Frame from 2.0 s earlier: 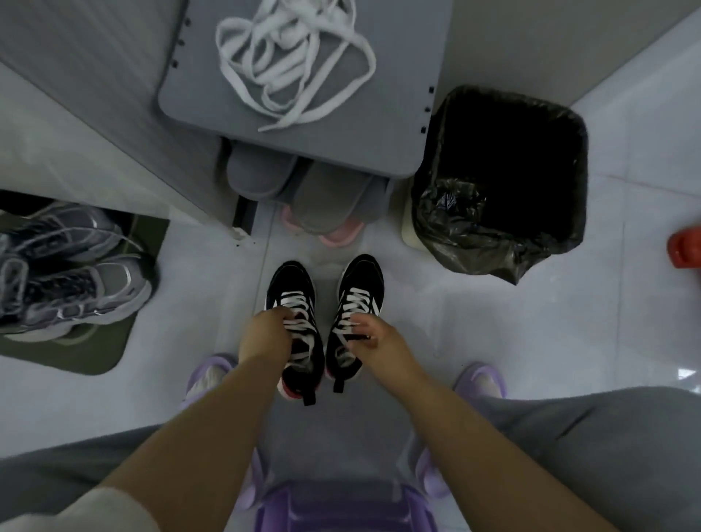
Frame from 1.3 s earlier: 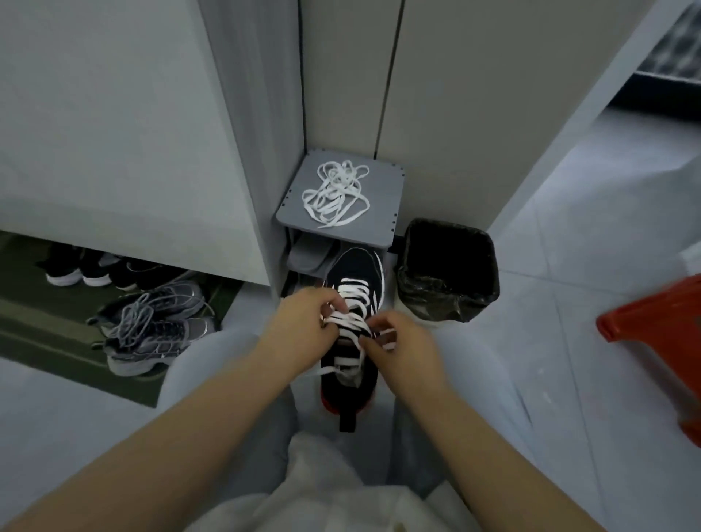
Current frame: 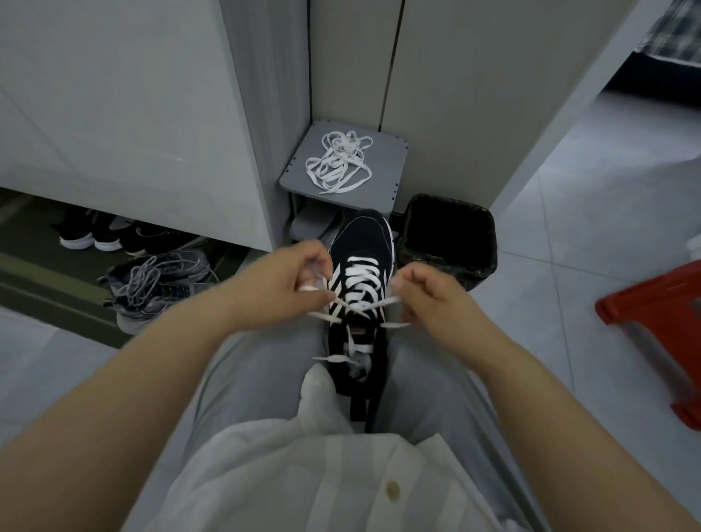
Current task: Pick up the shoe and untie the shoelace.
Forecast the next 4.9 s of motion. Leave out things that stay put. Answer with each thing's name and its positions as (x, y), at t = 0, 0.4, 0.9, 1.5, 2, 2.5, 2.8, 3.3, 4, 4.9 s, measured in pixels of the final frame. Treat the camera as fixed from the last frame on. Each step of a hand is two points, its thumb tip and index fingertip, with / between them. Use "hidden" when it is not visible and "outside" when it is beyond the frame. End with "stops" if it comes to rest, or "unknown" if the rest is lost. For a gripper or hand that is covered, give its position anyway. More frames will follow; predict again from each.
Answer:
white shoelace: (358, 299) (357, 296) (379, 281) (380, 261) (369, 271) (363, 268) (363, 274) (364, 274) (355, 272) (364, 269)
left hand: (334, 298)/(330, 283) (274, 259)/(305, 274) (356, 309)/(346, 305) (292, 188)/(289, 200) (349, 294)/(338, 295) (331, 280)/(344, 259) (357, 270)/(354, 271) (362, 273)/(350, 276) (256, 238)/(239, 239) (330, 229)/(330, 236)
right hand: (386, 284)/(392, 295) (388, 324)/(390, 320) (443, 234)/(444, 250) (446, 243)/(440, 246) (386, 299)/(392, 301) (381, 289)/(375, 263) (374, 277)/(377, 288) (368, 264)/(370, 276) (408, 266)/(416, 271) (436, 233)/(440, 238)

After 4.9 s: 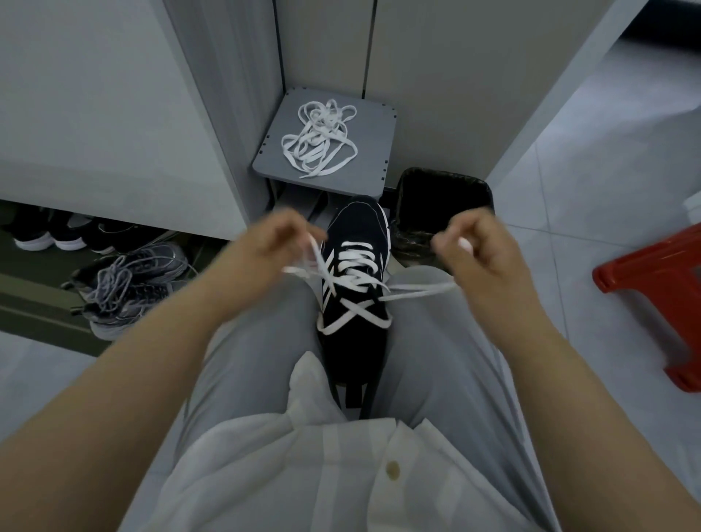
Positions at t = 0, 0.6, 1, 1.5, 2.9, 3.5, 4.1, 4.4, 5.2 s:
white shoelace: (356, 282) (372, 275) (356, 272) (349, 271) (348, 275) (357, 277) (356, 271) stops
left hand: (313, 234)/(313, 244) (333, 260)/(339, 276) (349, 280)/(343, 276) (344, 255)/(339, 260) (271, 209)/(287, 222) (337, 278)/(326, 282) (163, 167)/(154, 182) (330, 268)/(325, 273) (335, 261)/(331, 266)
right hand: (439, 234)/(445, 242) (508, 230)/(539, 255) (381, 268)/(381, 278) (346, 278)/(361, 284) (418, 256)/(416, 268) (379, 280)/(385, 287) (480, 194)/(491, 226) (384, 287)/(383, 290) (386, 248)/(381, 254)

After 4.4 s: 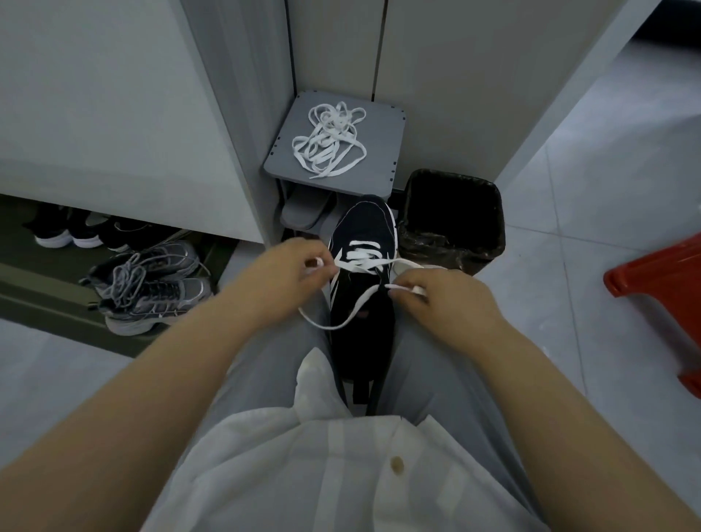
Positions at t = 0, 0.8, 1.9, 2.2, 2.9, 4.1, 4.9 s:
white shoelace: (361, 269) (364, 265) (360, 268) (359, 258) (356, 268) (351, 258) (359, 260)
left hand: (338, 265)/(333, 271) (344, 259)/(339, 264) (290, 257)/(259, 262) (265, 201)/(244, 219) (338, 260)/(333, 263) (306, 200)/(306, 220) (332, 255)/(338, 260)
right hand: (391, 285)/(390, 288) (394, 247)/(389, 253) (392, 263)/(397, 260) (465, 194)/(454, 208) (370, 260)/(373, 267) (379, 263)/(384, 276) (386, 263)/(386, 267)

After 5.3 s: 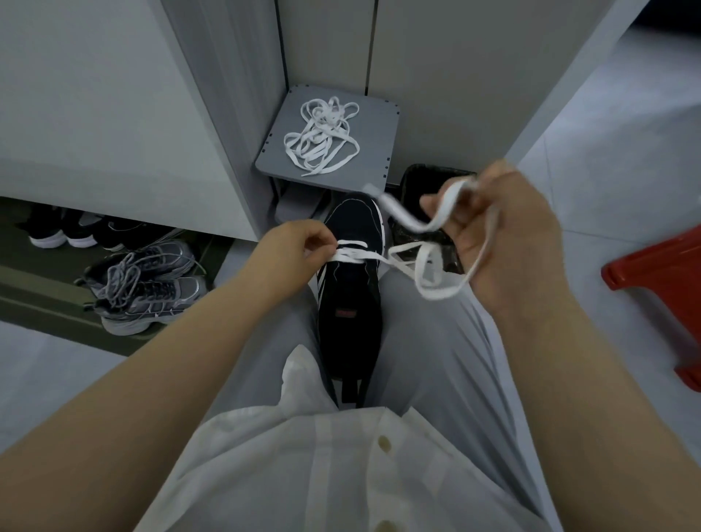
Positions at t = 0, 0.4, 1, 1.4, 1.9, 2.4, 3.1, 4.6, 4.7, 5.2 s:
white shoelace: (400, 252) (353, 267) (339, 270) (344, 270) (346, 265) (342, 270) (351, 264) (352, 244) (348, 250) (355, 261)
left hand: (330, 245)/(336, 246) (341, 252)/(337, 253) (335, 245)/(326, 236) (288, 234)/(281, 232) (299, 219)/(306, 207) (327, 247)/(325, 248) (331, 251)/(334, 245) (282, 175)/(296, 188) (288, 172)/(293, 188) (303, 214)/(294, 210)
right hand: (458, 182)/(474, 199) (374, 246)/(374, 244) (351, 247)/(354, 255) (373, 238)/(387, 239) (396, 227)/(409, 235) (366, 248)/(365, 248) (370, 248)/(373, 244) (417, 182)/(431, 195) (385, 241)/(401, 247) (357, 249)/(349, 231)

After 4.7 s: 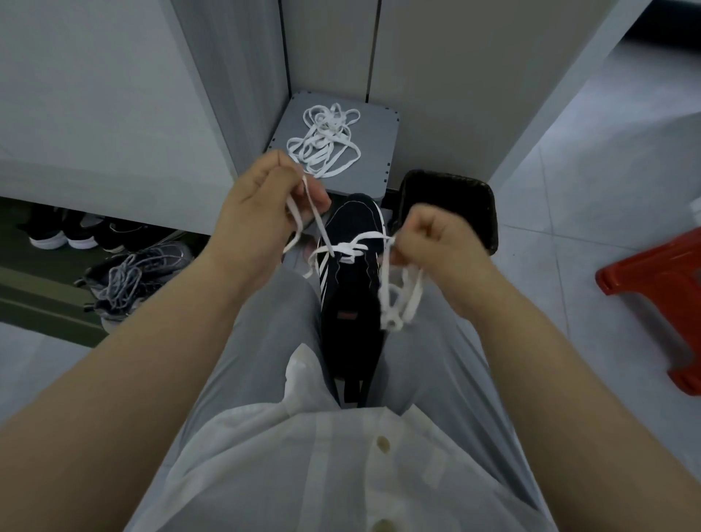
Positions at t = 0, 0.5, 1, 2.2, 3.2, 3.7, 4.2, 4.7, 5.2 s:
white shoelace: (353, 250) (358, 262) (346, 248) (362, 266) (366, 285) (381, 228) (346, 164) (335, 195) (358, 149)
left hand: (296, 174)/(302, 190) (308, 216)/(300, 211) (320, 244)/(323, 264) (307, 220)/(301, 238) (345, 263)/(334, 261) (371, 228)/(392, 225) (334, 2)/(348, 50) (263, 89)/(278, 118) (382, 106)/(395, 138)
right hand: (388, 241)/(404, 248) (359, 250)/(352, 233) (355, 247)/(342, 244) (375, 236)/(369, 219) (354, 237)/(360, 240) outside (349, 221)/(358, 181) (366, 224)/(369, 236) outside

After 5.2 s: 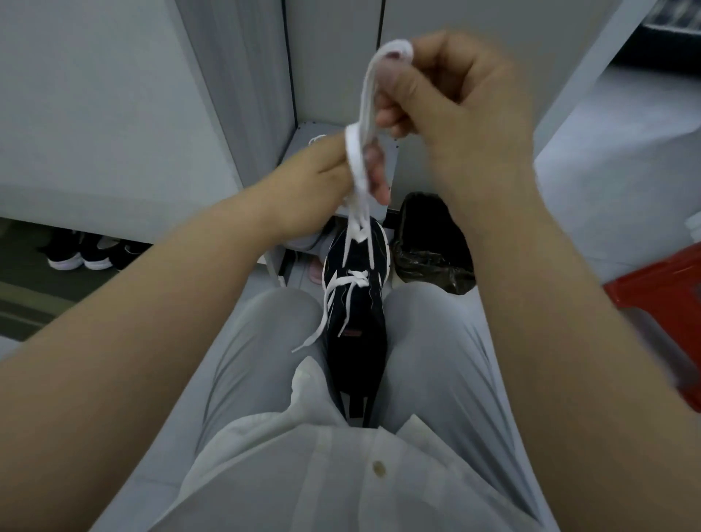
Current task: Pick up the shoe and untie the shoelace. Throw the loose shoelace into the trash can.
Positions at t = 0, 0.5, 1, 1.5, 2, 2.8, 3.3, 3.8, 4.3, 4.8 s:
black sneaker with white stripes: (356, 307) (356, 307) (356, 307) (356, 307) (356, 307) (356, 307) (350, 303) (309, 334) (317, 336) (318, 324)
white shoelace: (358, 186) (295, 209) (325, 173) (345, 238) (298, 236) (373, 251) (472, 208) (427, 249) (417, 255) (417, 255)
left hand: (378, 149)/(390, 175) (286, 159)/(302, 165) (319, 145)/(335, 179) (376, 207)/(383, 227) (301, 195)/(308, 216) (352, 279)/(333, 257) (342, 294)/(332, 301) (288, 335)/(284, 341) (300, 344)/(298, 349) (306, 328)/(308, 325)
right hand: (379, 65)/(383, 64) (330, 270)/(328, 272) (336, 174)/(338, 173) (342, 164)/(333, 159) (330, 252)/(334, 254) (371, 246)/(368, 220) (474, 191)/(475, 184) (459, 244)/(455, 236) (378, 353)/(372, 350) (374, 350)/(374, 354)

